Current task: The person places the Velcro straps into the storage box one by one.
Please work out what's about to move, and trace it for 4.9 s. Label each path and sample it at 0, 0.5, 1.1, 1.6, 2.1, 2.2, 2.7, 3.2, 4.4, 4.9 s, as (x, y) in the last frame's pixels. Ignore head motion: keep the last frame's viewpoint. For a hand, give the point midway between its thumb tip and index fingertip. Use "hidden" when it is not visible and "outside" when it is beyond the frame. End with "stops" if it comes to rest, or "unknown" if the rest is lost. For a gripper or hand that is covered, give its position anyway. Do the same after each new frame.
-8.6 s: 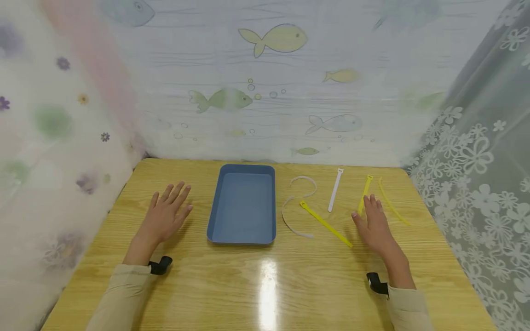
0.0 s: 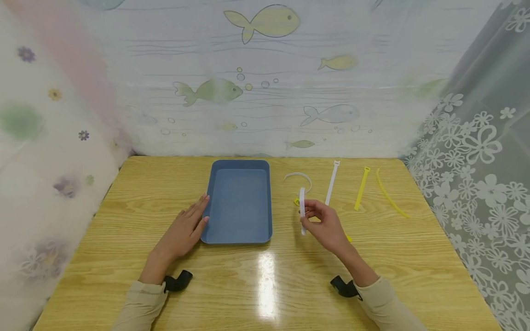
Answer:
long curved white Velcro strap: (302, 202) (300, 201) (293, 199) (288, 196) (278, 191) (276, 190) (265, 188) (253, 187) (230, 187) (227, 178)
right hand: (297, 211) (297, 209) (291, 207) (285, 202) (276, 197) (274, 197) (262, 192) (251, 191) (226, 191) (224, 184)

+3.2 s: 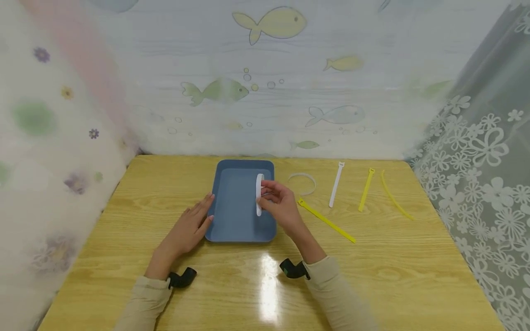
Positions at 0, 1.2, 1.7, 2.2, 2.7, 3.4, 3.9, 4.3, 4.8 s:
long curved white Velcro strap: (258, 188) (236, 188) (233, 180) (235, 177) (232, 170) (229, 172) (226, 174) (219, 183) (219, 183)
right hand: (256, 192) (232, 192) (229, 185) (232, 180) (228, 174) stops

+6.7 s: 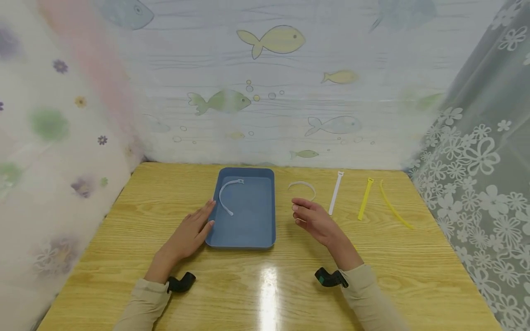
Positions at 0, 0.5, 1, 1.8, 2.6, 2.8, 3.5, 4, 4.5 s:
long yellow Velcro strap: (321, 229) (321, 229) (321, 229) (328, 231) (329, 231) (328, 232) (314, 226) (313, 227) (303, 217)
right hand: (290, 204) (307, 209) (317, 213) (324, 227) (325, 231) (324, 231) (323, 231) (320, 230) (312, 227)

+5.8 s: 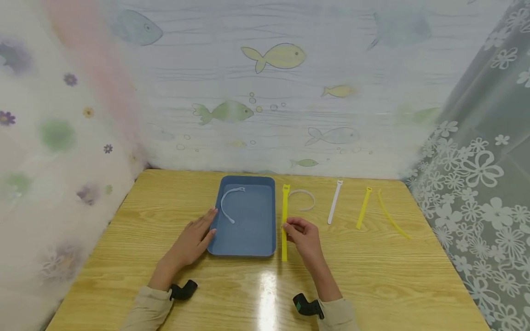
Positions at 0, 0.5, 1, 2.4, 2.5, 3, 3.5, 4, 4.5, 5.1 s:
long yellow Velcro strap: (285, 223) (278, 224) (275, 233) (247, 228) (246, 227) (237, 226) (235, 218) (239, 214) (246, 204) (244, 198)
left hand: (214, 220) (214, 221) (216, 232) (216, 226) unknown
right hand: (282, 224) (275, 225) (271, 233) (244, 228) (243, 228) (234, 226) (232, 219) (236, 212) (242, 203) (242, 198)

